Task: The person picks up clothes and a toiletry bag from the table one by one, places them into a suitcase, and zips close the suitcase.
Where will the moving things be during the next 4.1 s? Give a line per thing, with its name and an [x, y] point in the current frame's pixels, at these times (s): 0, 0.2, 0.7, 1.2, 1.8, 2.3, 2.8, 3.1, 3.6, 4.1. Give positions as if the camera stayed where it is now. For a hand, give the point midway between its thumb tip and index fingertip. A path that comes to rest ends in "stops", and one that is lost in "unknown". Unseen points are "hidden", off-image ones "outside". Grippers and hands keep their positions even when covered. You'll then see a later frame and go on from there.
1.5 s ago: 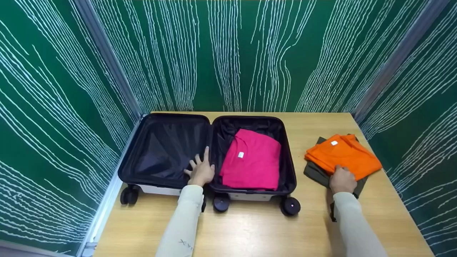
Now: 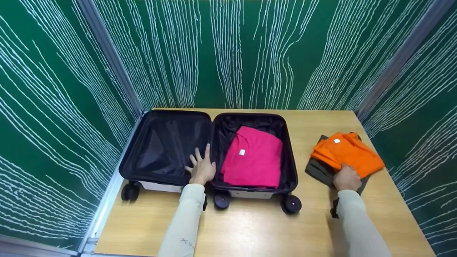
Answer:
folded orange T-shirt: [347, 155] [348, 155] [348, 151] [343, 144] [342, 146] [331, 143] [325, 139] [324, 138] [320, 134] [317, 131]
right hand: [349, 169] [350, 170] [355, 165] [366, 151] [367, 137] [362, 129] [358, 124] [356, 121] [351, 116] [347, 113]

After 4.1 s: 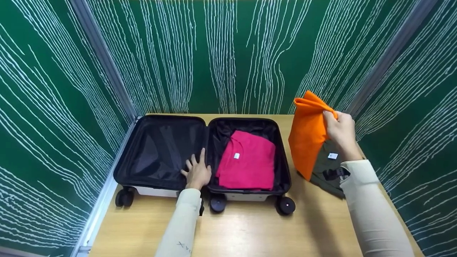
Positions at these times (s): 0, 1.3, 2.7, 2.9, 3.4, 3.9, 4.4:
folded orange T-shirt: [308, 133] [288, 126] [278, 126] [277, 129] [277, 133] [269, 139] [261, 145]
right hand: [336, 116] [312, 111] [300, 111] [299, 114] [297, 121] [287, 125] [276, 133]

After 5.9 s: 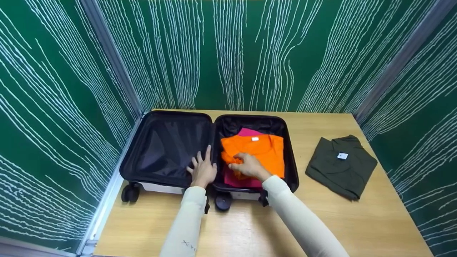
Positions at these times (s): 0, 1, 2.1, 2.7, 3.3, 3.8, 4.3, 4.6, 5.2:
right hand: [241, 160] [241, 173] [260, 161] [318, 156] [335, 176] [335, 176] [335, 177] [337, 177] [340, 178]

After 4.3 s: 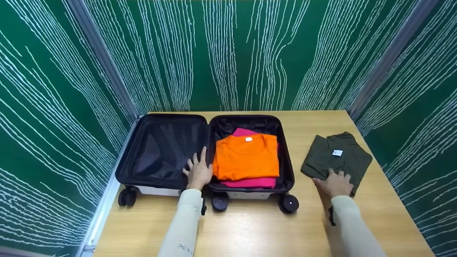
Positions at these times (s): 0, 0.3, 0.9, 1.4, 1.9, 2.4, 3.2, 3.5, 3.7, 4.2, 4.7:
right hand: [331, 173] [332, 173] [335, 174] [339, 178] [339, 179] [339, 179] [340, 177] [341, 177] [342, 176] [339, 173] [335, 165]

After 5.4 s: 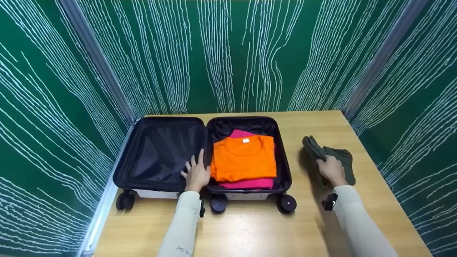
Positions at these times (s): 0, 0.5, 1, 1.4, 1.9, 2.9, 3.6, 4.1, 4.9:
folded dark olive T-shirt: [327, 158] [318, 158] [315, 158] [315, 157] [314, 155] [312, 151] [312, 145] [311, 141] [310, 133]
right hand: [328, 160] [325, 155] [325, 153] [325, 150] [325, 147] [327, 142] [329, 138] [328, 133] [328, 125]

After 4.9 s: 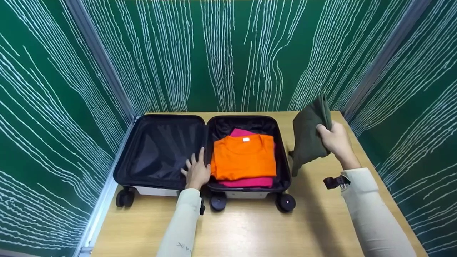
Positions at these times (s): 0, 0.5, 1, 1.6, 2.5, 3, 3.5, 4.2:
folded dark olive T-shirt: [311, 133] [310, 129] [307, 123] [305, 117] [294, 107] [287, 104] [286, 105] [278, 114]
right hand: [328, 124] [328, 121] [326, 116] [322, 110] [310, 100] [303, 93] [301, 93] [292, 103]

